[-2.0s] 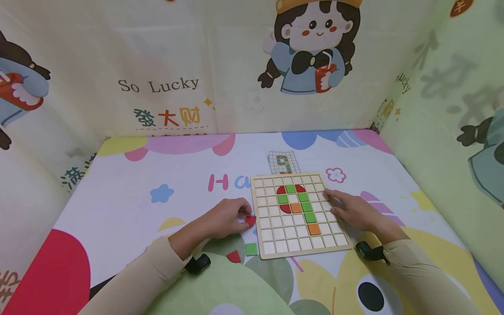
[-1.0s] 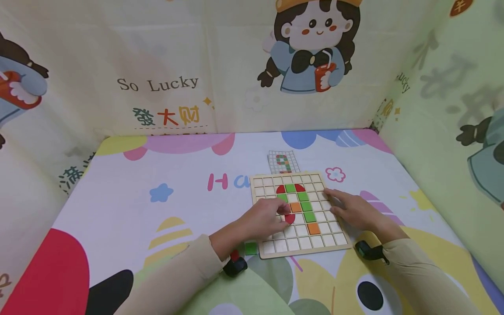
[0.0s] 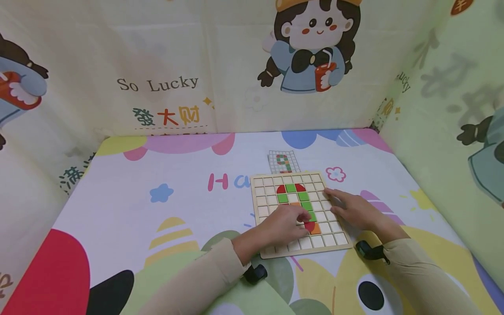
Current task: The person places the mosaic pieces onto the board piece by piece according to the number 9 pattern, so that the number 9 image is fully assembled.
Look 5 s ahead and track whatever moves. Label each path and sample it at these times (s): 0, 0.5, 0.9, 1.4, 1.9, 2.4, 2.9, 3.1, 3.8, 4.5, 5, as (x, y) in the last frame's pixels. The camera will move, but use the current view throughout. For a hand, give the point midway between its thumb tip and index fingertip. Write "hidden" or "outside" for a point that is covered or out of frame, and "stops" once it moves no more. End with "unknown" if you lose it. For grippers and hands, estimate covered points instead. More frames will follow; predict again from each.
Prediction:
red quarter-circle tile: (310, 227) (315, 232) (316, 237) (315, 238) stops
left hand: (311, 228) (317, 236) (318, 240) (318, 241) (316, 240) (317, 239) (317, 239) (317, 240) (305, 230) (276, 220) (257, 223)

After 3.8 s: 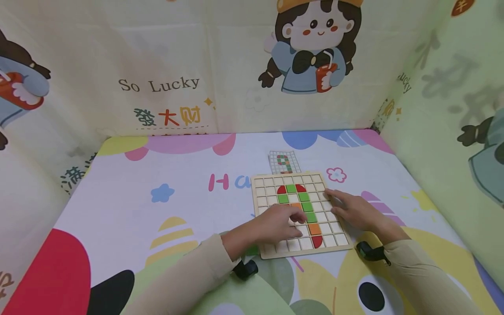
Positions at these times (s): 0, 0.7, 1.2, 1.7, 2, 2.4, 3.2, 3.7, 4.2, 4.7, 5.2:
green square tile: hidden (251, 249) (251, 249) (251, 249) (251, 249) (251, 249) (252, 249) (254, 244) (254, 243) (253, 242) (257, 238)
left hand: (305, 230) (277, 220) (257, 224) (248, 235) (249, 241) (250, 246) (251, 248) (251, 246) (251, 246) (252, 244) (256, 240)

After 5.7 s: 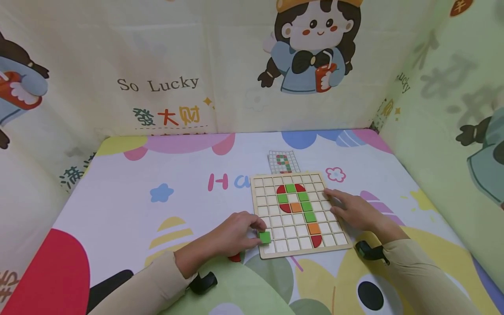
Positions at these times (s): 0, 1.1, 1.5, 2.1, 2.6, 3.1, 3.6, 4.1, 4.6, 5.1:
green square tile: (265, 237) (292, 237) (296, 240) (300, 240) (302, 239) (304, 241) (306, 241) stops
left hand: (264, 240) (293, 239) (296, 243) (300, 242) (302, 241) (304, 243) (306, 244) (307, 245) (307, 243) (311, 245)

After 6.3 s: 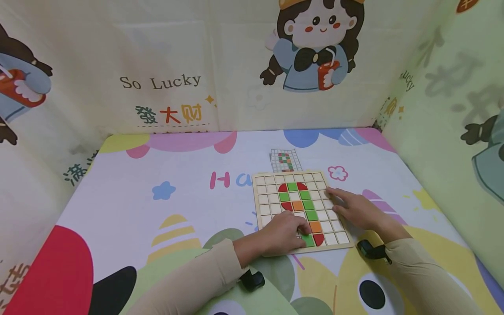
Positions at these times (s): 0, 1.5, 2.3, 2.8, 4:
left hand: (309, 244) (289, 228) (260, 232) (245, 243) (237, 254)

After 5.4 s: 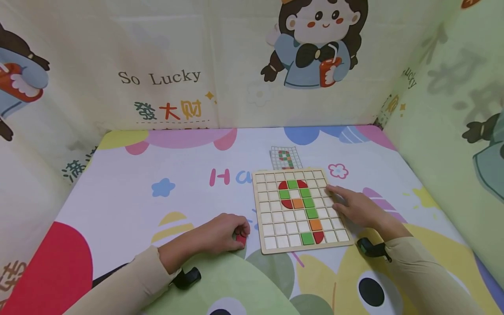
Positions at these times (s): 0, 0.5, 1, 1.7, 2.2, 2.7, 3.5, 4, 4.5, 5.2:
red quarter-circle tile: (242, 238) (248, 238) (263, 232) (277, 230) (285, 230) (289, 232) (291, 236) (293, 238) stops
left hand: (244, 245) (252, 244) (267, 237) (282, 236) (291, 236) (294, 237) stops

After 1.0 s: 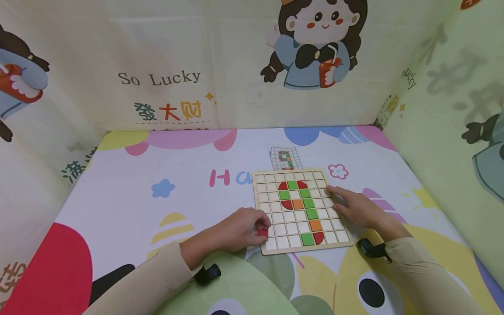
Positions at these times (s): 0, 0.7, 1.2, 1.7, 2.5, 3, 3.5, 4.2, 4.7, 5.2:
red quarter-circle tile: (263, 233) (277, 230) (285, 231) (289, 232) (291, 236) (293, 238) stops
left hand: (268, 238) (282, 236) (291, 236) (294, 238) (294, 238) stops

